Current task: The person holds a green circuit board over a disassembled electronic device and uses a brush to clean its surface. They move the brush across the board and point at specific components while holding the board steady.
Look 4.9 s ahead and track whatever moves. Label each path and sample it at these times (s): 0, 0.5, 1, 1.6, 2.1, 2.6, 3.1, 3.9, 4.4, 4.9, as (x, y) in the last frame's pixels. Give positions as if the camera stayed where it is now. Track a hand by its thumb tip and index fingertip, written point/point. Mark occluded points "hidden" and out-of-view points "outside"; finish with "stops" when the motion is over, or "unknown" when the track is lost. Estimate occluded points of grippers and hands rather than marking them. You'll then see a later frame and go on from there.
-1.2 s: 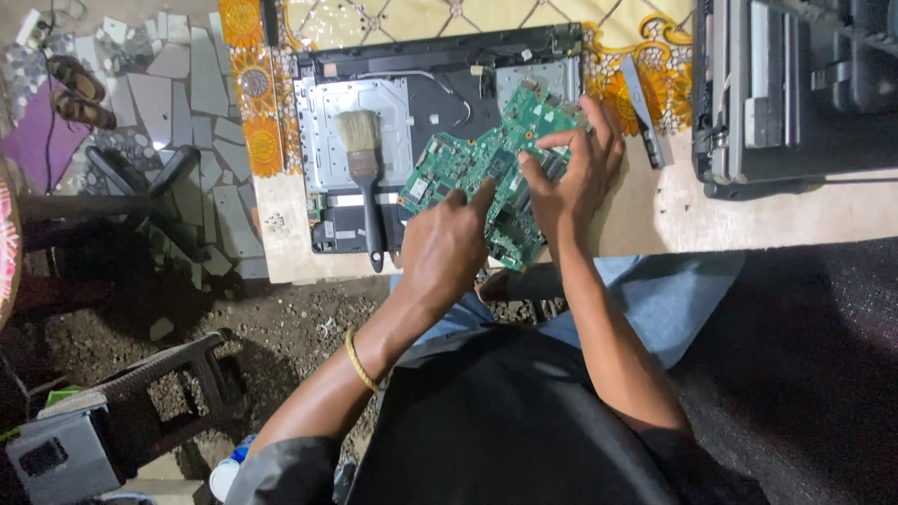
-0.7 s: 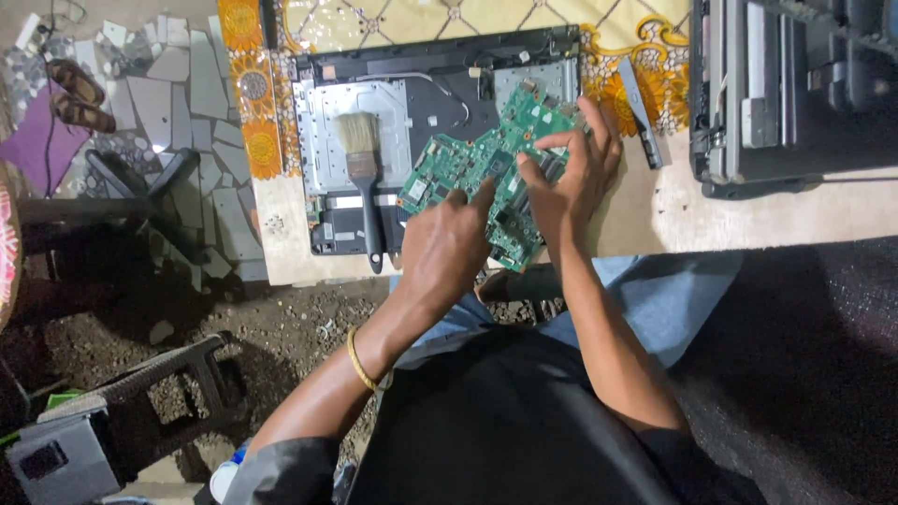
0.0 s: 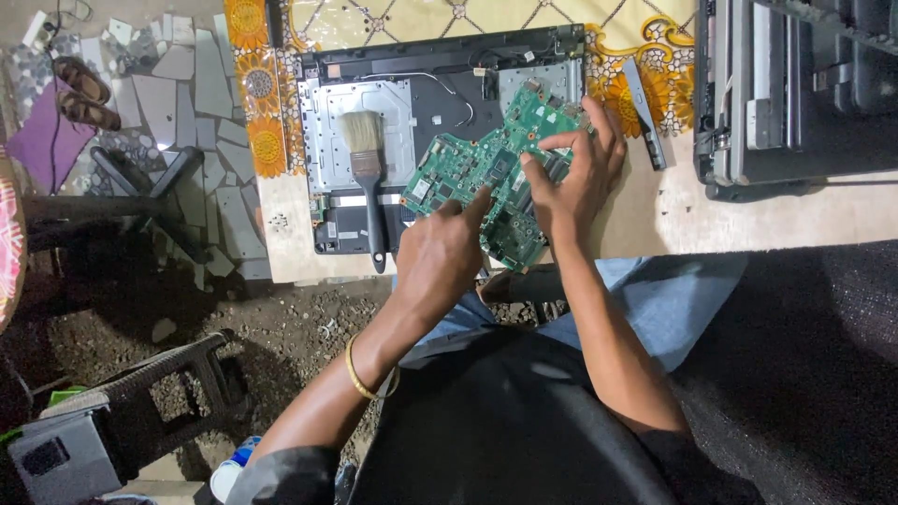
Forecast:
green circuit board: (504, 171) (503, 169) (501, 173) (499, 172) (500, 171) (499, 166) (501, 164) (497, 162) (487, 200) (507, 252)
small green-handled screwdriver: hidden hidden hidden hidden (443, 259) hidden hidden hidden (425, 252) (384, 233)
left hand: (457, 227)/(485, 196) (456, 212)/(489, 181) (440, 253)/(449, 215) (444, 237)/(442, 199) (450, 272)/(448, 239) (463, 202)/(496, 171) (476, 201)/(502, 166) (467, 199)/(489, 169) (437, 272)/(435, 257) (403, 255)/(404, 240)
right hand: (521, 149)/(543, 150) (525, 148)/(543, 149) (532, 140)/(546, 150) (532, 152)/(547, 150) (532, 144)/(550, 145) (529, 143)/(547, 149) (529, 146)/(546, 149) (526, 136)/(547, 146) (563, 169)/(587, 159) (574, 285)/(586, 275)

